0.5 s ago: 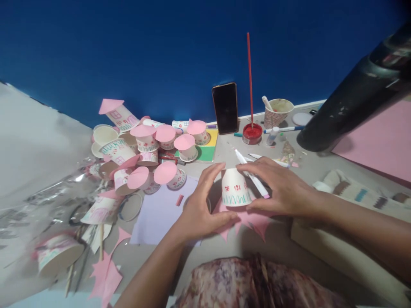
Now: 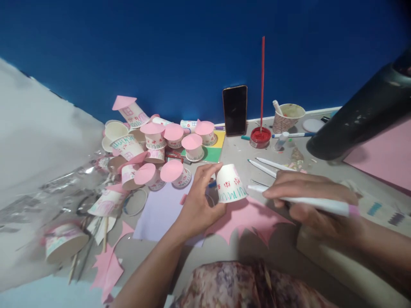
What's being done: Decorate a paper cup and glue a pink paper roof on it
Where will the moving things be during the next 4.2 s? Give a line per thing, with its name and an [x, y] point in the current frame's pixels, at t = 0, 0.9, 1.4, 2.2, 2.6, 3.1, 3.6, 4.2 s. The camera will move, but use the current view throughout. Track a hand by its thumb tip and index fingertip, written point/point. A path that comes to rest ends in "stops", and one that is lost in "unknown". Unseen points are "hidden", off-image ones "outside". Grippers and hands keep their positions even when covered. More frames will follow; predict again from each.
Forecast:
white marker with pink end: [308, 203] [294, 210] [289, 207] [297, 202] [299, 200] [311, 190] [307, 197] [311, 194]
left hand: [222, 200]/[226, 166] [222, 205]/[228, 172] [223, 203]/[228, 171] [224, 203]/[226, 169] [223, 203]/[225, 169] [225, 202]/[223, 167] [227, 202]/[223, 168] [232, 200]/[220, 166]
right hand: [288, 207]/[267, 199] [266, 209]/[263, 211] [265, 207]/[261, 212] [269, 200]/[270, 207] [269, 198]/[271, 207] [276, 190]/[275, 198] [275, 196]/[276, 205] [278, 194]/[279, 202]

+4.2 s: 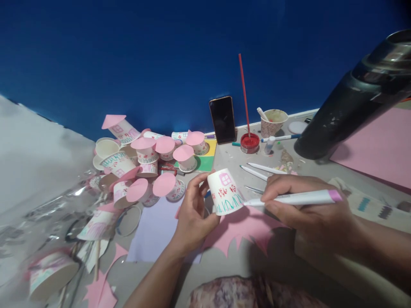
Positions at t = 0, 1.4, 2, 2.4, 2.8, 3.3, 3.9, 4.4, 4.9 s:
white decorated paper cup without roof: [225, 192] [217, 184] [201, 182] [194, 176] [201, 173] [224, 164] stops
white marker with pink end: [295, 199] [283, 165] [270, 172] [272, 173] [276, 168] [275, 169] [263, 179] [257, 191] [260, 191]
blue marker cap: hidden hidden hidden hidden hidden hidden [210, 195] [223, 199] [226, 201]
left hand: [225, 210]/[210, 177] [216, 198]/[201, 172] [198, 199]/[207, 175] [178, 183]/[200, 178] [196, 177]/[198, 170] [223, 182]/[226, 163] [206, 198]/[211, 197] [221, 202]/[222, 202] [223, 202]/[226, 208]
right hand: [265, 201]/[267, 209] [263, 167]/[260, 165] [259, 177]/[251, 170] [259, 177]/[251, 170] [261, 172]/[253, 166] [261, 171]/[252, 164] [261, 178]/[250, 179] [255, 191]/[249, 195] [255, 197]/[247, 198]

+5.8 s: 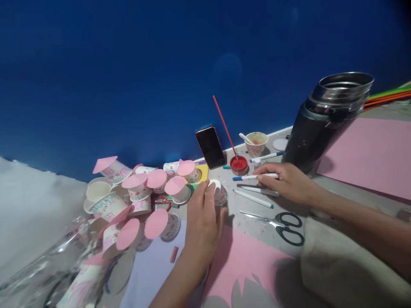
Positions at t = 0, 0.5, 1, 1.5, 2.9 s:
white decorated paper cup without roof: [218, 192] [215, 188] [237, 213] [239, 220] [208, 202]
white marker with pink end: [258, 177] [252, 181] [249, 186] stops
left hand: [221, 208]/[217, 185] [214, 200]/[209, 176] [239, 247]/[219, 192] [235, 239]/[226, 200] [207, 226]/[201, 193]
right hand: [256, 179]/[253, 183] [260, 184]/[264, 185] [253, 240]/[232, 190] [248, 241]/[232, 196] [247, 203]/[239, 193]

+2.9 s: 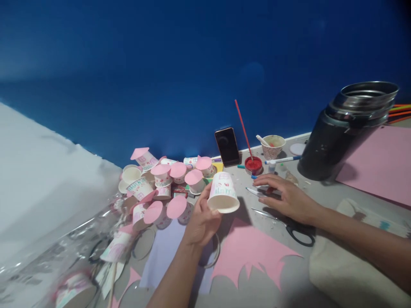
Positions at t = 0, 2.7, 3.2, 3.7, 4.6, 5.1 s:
white decorated paper cup without roof: [223, 192] [231, 188] stops
metal ring bangle: [207, 250] [204, 248] [213, 242] [206, 235] [235, 262] [219, 262]
left hand: [222, 209]/[217, 183] [221, 268]/[199, 231] [223, 261]/[204, 227] [213, 254]/[197, 218] [240, 290]/[225, 235] [229, 278]/[213, 236]

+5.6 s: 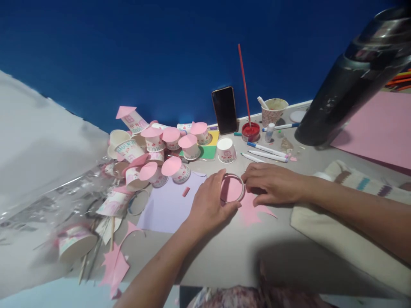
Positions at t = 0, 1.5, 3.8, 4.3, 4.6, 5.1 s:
left hand: [237, 204]/[226, 171] [224, 199]/[226, 196] [223, 205]/[226, 212] [222, 204]/[225, 207] [218, 206]/[226, 207] [220, 208]/[227, 208]

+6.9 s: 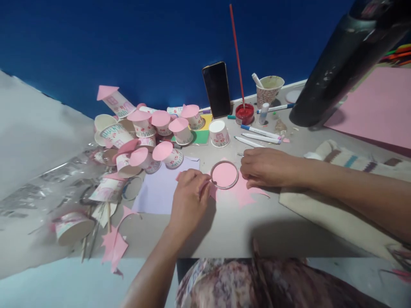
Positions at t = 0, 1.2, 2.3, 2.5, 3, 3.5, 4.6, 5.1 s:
white marker with blue end: [261, 138] [261, 138] [261, 138] [254, 136] [256, 136] [258, 129] [226, 169] [222, 167]
left hand: [206, 182]/[212, 182] [210, 186]/[214, 174] [225, 196]/[226, 184] [229, 199]/[227, 184] [228, 199]/[226, 184] [228, 200]/[227, 182] [238, 209]/[228, 187] [238, 208]/[227, 186]
right hand: [247, 185]/[251, 180] [246, 183]/[249, 176] [261, 137]/[266, 139] [264, 136]/[269, 139] [266, 134]/[272, 135] [266, 134]/[264, 135] [224, 173]/[220, 172] [220, 172]/[215, 171]

